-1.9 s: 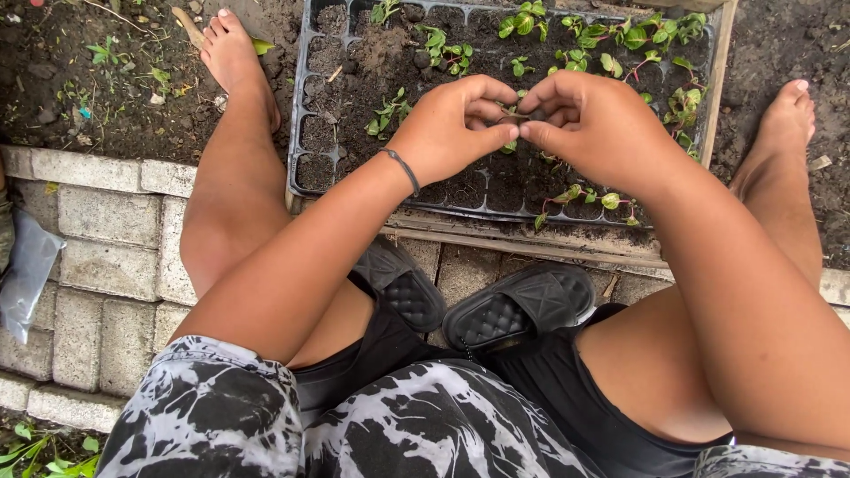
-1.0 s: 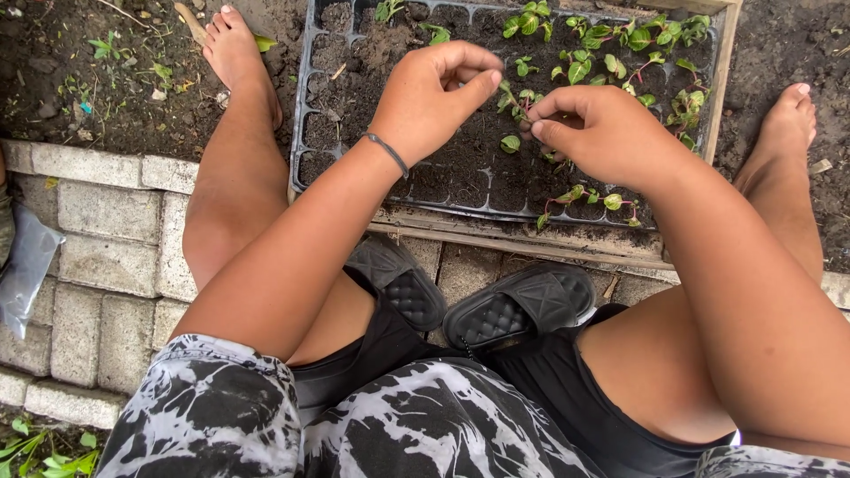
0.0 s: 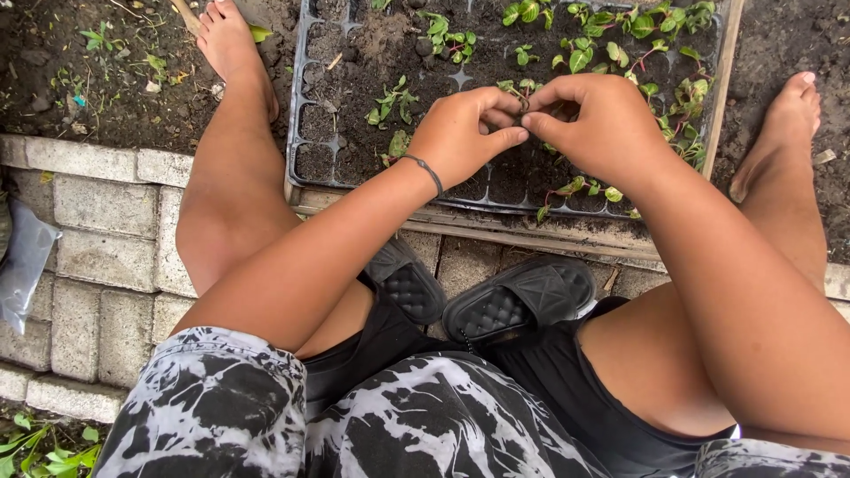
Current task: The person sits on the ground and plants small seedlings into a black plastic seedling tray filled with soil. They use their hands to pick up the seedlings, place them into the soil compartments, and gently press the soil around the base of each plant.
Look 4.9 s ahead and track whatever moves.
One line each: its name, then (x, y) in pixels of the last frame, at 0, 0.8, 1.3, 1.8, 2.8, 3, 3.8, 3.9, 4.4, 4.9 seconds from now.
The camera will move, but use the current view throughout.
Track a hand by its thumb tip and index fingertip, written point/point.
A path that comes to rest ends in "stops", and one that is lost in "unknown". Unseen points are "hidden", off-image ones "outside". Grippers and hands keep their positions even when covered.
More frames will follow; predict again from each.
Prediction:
small green seedling: (523, 102) hidden hidden hidden (495, 117) (497, 117) (492, 107) stops
left hand: (518, 138)/(514, 111) (492, 171)/(493, 168) (492, 170)/(493, 168) (491, 168)/(492, 165) (484, 149)/(483, 145) (485, 149)/(484, 147) (482, 137)/(480, 140) stops
right hand: (539, 125)/(536, 111) (526, 193)/(526, 181) (508, 201)/(513, 178) (506, 212)/(512, 180) (513, 181)/(515, 150) (507, 175)/(516, 150) (516, 174)/(520, 153) (510, 186)/(524, 170) (489, 206)/(508, 188) (489, 207)/(511, 185)

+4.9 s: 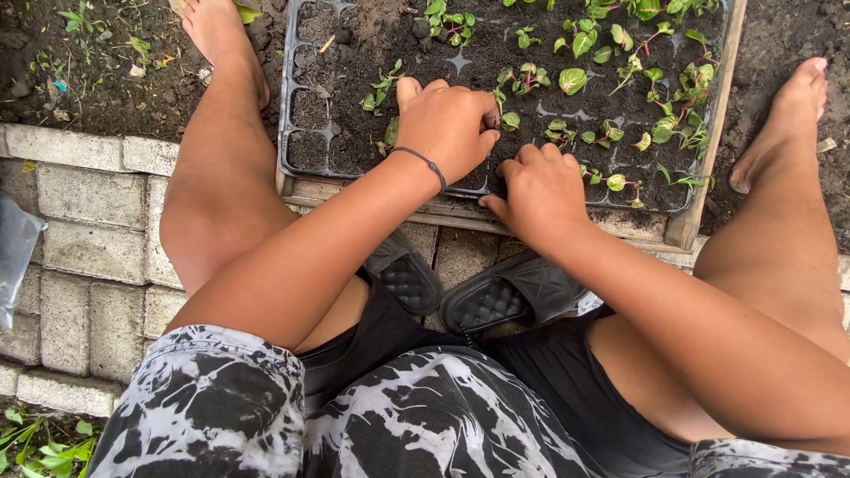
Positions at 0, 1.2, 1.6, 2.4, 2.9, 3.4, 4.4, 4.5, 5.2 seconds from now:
small green seedling: (499, 98) (501, 104) (507, 126) (513, 148) (518, 150) (516, 146) (513, 145) (499, 153) (499, 153)
left hand: (486, 131)/(482, 134) (490, 134)/(484, 135) (494, 152)/(493, 152) (502, 169)/(491, 164) (502, 166)/(496, 161) (501, 164)/(490, 160) (496, 171)/(487, 156) (484, 167)/(476, 152) (467, 198)/(491, 165)
right hand: (490, 200)/(513, 177) (524, 212)/(515, 166) (519, 204)/(513, 171) (536, 221)/(513, 194) (548, 191)/(530, 147) (543, 194)/(520, 171) (546, 189)/(519, 175) (549, 179)/(524, 152) (544, 184)/(516, 167)

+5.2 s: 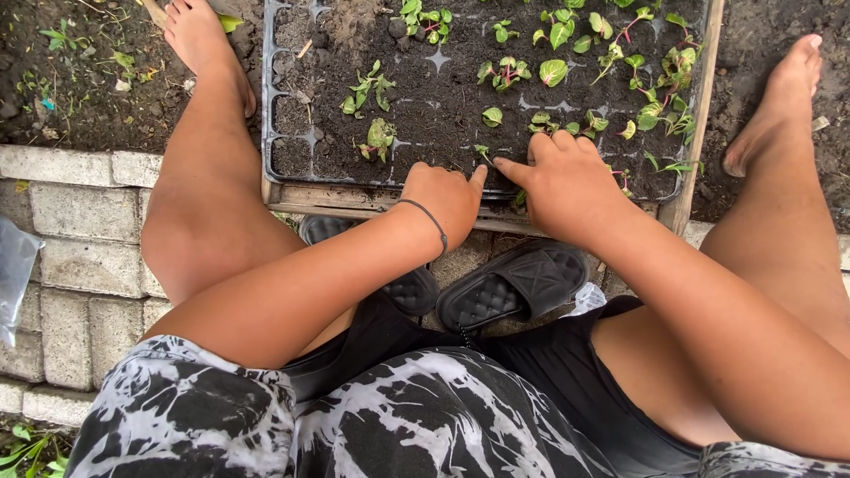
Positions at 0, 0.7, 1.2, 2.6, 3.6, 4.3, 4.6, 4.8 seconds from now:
left hand: (457, 198)/(480, 164) (451, 193)/(478, 159) (454, 181)/(472, 166) (482, 95)/(485, 97) (465, 52)/(480, 57) (455, 56)/(468, 54) stops
right hand: (532, 181)/(504, 165) (530, 188)/(503, 177) (528, 190)/(503, 179) (504, 88)/(496, 77) (497, 86)/(502, 73) (467, 213)/(472, 211) (469, 226)/(471, 223) (477, 241)/(465, 240)

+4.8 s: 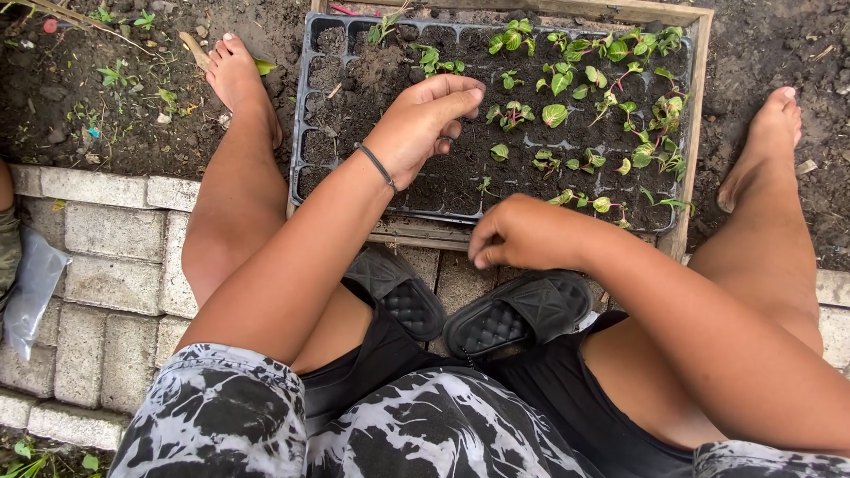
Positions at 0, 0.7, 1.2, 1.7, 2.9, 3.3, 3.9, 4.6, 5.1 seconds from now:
small green seedling: (485, 186) (485, 186) (485, 186) (485, 186) (518, 185) (501, 175) (528, 196) (510, 186) (516, 191)
left hand: (476, 97)/(484, 93) (457, 232)/(486, 203) (456, 234)/(488, 195) (455, 233)/(482, 191) (480, 198)/(495, 168) (470, 190)/(485, 166) (487, 203)/(524, 186) (474, 175)/(483, 171) (472, 182)/(482, 172)
right hand: (486, 263)/(475, 261) (559, 243)/(547, 204) (536, 245)/(512, 205) (530, 209)/(520, 190) (533, 191)/(533, 181) (547, 192)/(544, 179) (565, 172)/(552, 157) (527, 191)/(517, 176) (532, 200)/(528, 193)

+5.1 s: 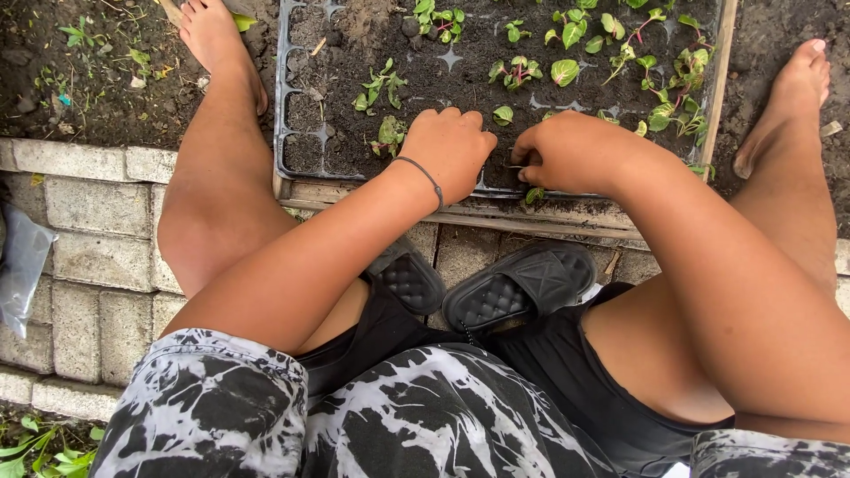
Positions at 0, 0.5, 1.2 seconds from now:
left hand: (468, 156)/(479, 145) (462, 191)/(493, 161) (467, 197)/(490, 166)
right hand: (532, 174)/(527, 167) (541, 206)/(536, 186) (534, 220)/(523, 186)

